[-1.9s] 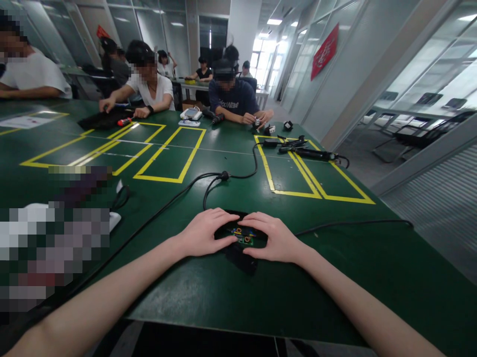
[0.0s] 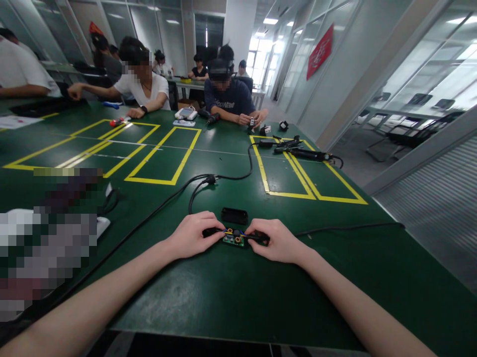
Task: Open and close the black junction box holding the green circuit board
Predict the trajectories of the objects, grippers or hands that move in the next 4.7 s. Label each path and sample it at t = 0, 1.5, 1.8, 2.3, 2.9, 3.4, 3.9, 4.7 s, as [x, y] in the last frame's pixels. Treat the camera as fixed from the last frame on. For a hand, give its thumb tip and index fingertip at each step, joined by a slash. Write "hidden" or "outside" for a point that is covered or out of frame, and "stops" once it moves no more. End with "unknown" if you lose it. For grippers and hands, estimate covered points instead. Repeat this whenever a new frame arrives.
black junction box lid: [235, 215] [236, 217] [239, 219] [238, 221] [237, 225] [237, 239] [234, 236] [231, 229]
left hand: [246, 233]/[248, 234] [249, 244]/[258, 231] [249, 245]/[258, 232] [246, 244]/[253, 234] [247, 247]/[259, 224] [251, 248]/[253, 240] [255, 243]/[256, 231] [255, 234]/[252, 229]
right hand: [273, 242]/[270, 241] [266, 232]/[258, 230] [266, 229]/[258, 216] [266, 231]/[256, 217] [264, 236]/[257, 228] [260, 251]/[255, 244] [260, 243]/[254, 230] [262, 241]/[252, 229]

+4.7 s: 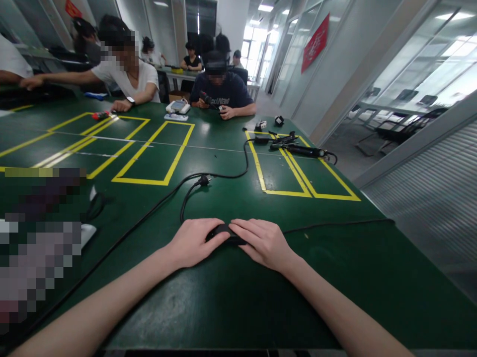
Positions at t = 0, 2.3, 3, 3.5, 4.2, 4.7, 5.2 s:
green circuit board with attached black cables: hidden hidden [325, 196] [331, 196] [340, 194] [292, 199] [221, 252]
black junction box lid: [227, 234] hidden [329, 194] [328, 194] [323, 198] [284, 198] [215, 246]
black junction box base: [229, 241] hidden [325, 201] [327, 201] [326, 203] [281, 204] [215, 272]
left hand: [252, 236]/[249, 230] [245, 233]/[251, 231] [245, 233]/[250, 235] [245, 235]/[249, 238] [245, 235]/[249, 238] [245, 236]/[250, 237] [244, 265]/[248, 240]

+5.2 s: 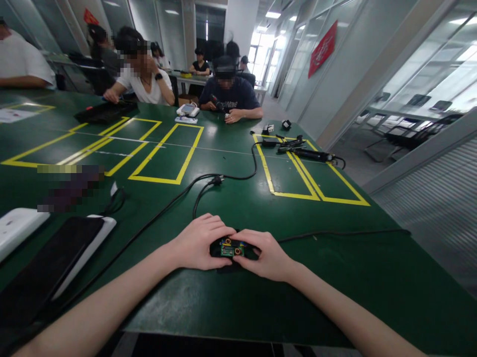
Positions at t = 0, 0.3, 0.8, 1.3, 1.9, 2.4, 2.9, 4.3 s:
black junction box lid: [232, 239] [232, 224] [229, 224] [229, 224] [229, 224] [229, 224] [229, 224] [226, 221]
left hand: [254, 262]/[257, 238] [252, 272]/[258, 231] [253, 254]/[254, 236] [250, 236]/[252, 236] [250, 233]/[243, 235] [237, 238]/[240, 232] [236, 237]/[234, 239] [233, 225]/[230, 232]
right hand: [258, 258]/[250, 243] [257, 246]/[250, 237] [258, 244]/[253, 241] [142, 261]/[134, 240] [227, 236]/[220, 228] [263, 245]/[255, 233] [272, 239]/[269, 242] [269, 238]/[254, 217]

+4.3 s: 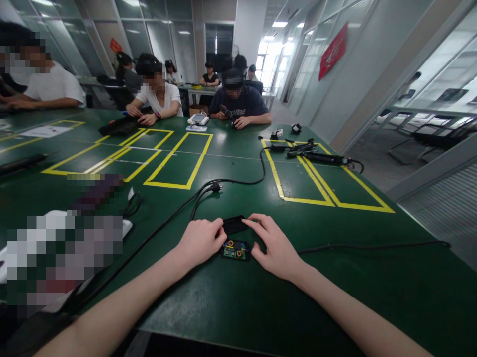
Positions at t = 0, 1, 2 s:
black junction box lid: [235, 225] [240, 232] [243, 239]
black junction box base: [236, 257] [236, 257] [239, 248]
left hand: [242, 230]/[239, 237] [249, 237]/[256, 233] [261, 251]/[264, 236]
right hand: [279, 244]/[263, 222] [274, 242]/[265, 233] [268, 254]/[260, 237]

